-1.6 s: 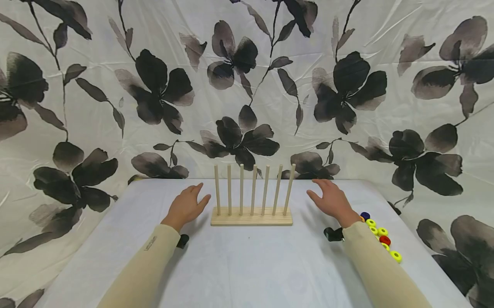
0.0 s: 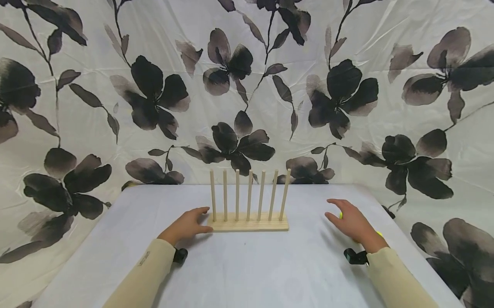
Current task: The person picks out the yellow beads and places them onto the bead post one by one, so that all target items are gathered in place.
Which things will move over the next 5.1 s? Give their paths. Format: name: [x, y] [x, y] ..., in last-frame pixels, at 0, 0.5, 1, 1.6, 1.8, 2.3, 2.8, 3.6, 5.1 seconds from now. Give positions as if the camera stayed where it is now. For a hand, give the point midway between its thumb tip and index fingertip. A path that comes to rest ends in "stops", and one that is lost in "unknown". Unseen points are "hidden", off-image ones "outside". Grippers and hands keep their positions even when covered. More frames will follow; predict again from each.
yellow bead: hidden hidden hidden [351, 229] [351, 229] [349, 228] [330, 217] [314, 209] [300, 199]
right hand: [318, 206] [328, 212] [335, 219] [339, 228] [341, 229] [338, 229] [320, 216] [305, 208] [291, 198]

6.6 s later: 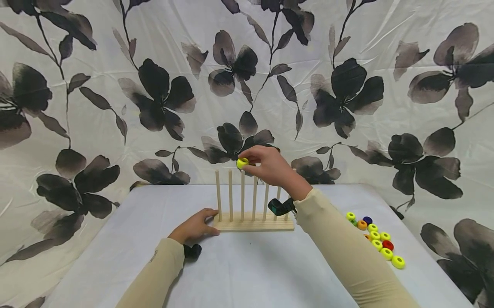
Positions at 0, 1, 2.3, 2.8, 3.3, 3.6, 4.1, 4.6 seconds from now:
yellow bead: [242, 163] [220, 166] [217, 171] [217, 172] [220, 219] stops
right hand: [234, 164] [213, 166] [208, 173] [209, 173] [213, 171] [220, 169] [238, 163] [260, 157]

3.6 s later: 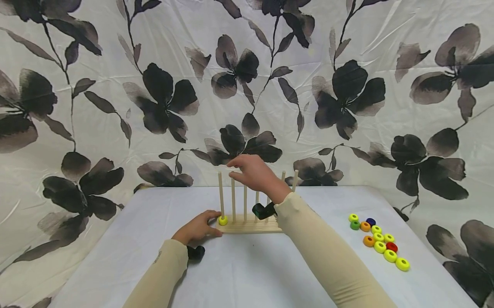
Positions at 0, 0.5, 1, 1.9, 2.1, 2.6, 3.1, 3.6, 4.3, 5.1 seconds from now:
right hand: [222, 170] [240, 164] [262, 159] [296, 165] [302, 168] [312, 179] [321, 192] [328, 201] [340, 212] [341, 215]

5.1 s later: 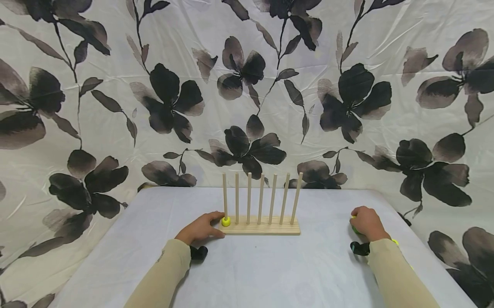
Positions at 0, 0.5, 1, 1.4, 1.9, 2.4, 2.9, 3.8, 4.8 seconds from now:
yellow bead: [354, 216] [346, 210] [338, 205] [331, 202] [323, 198] [314, 195] [304, 191] [285, 181] [261, 171]
right hand: [345, 218] [335, 209] [325, 204] [318, 202] [311, 198] [302, 196] [293, 192] [274, 181] [252, 172]

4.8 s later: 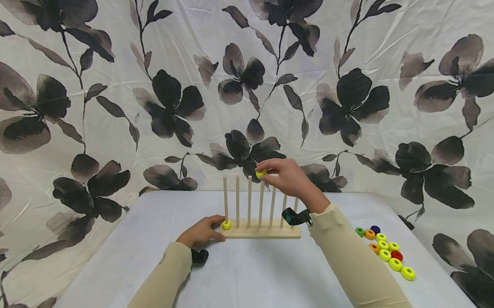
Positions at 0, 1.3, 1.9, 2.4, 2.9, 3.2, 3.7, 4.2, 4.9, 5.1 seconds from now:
yellow bead: [261, 173] [244, 171] [233, 173] [228, 173] [225, 174] [224, 173] [224, 175] [227, 220] stops
right hand: [252, 175] [236, 172] [226, 173] [221, 175] [218, 175] [217, 175] [217, 176] [219, 175] [232, 172] [238, 173]

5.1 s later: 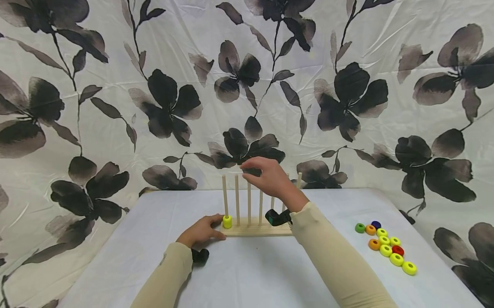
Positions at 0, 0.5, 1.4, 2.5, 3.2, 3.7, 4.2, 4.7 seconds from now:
right hand: [235, 172] [252, 172] [278, 176] [307, 190] [319, 201] [327, 210] [336, 217] [347, 223]

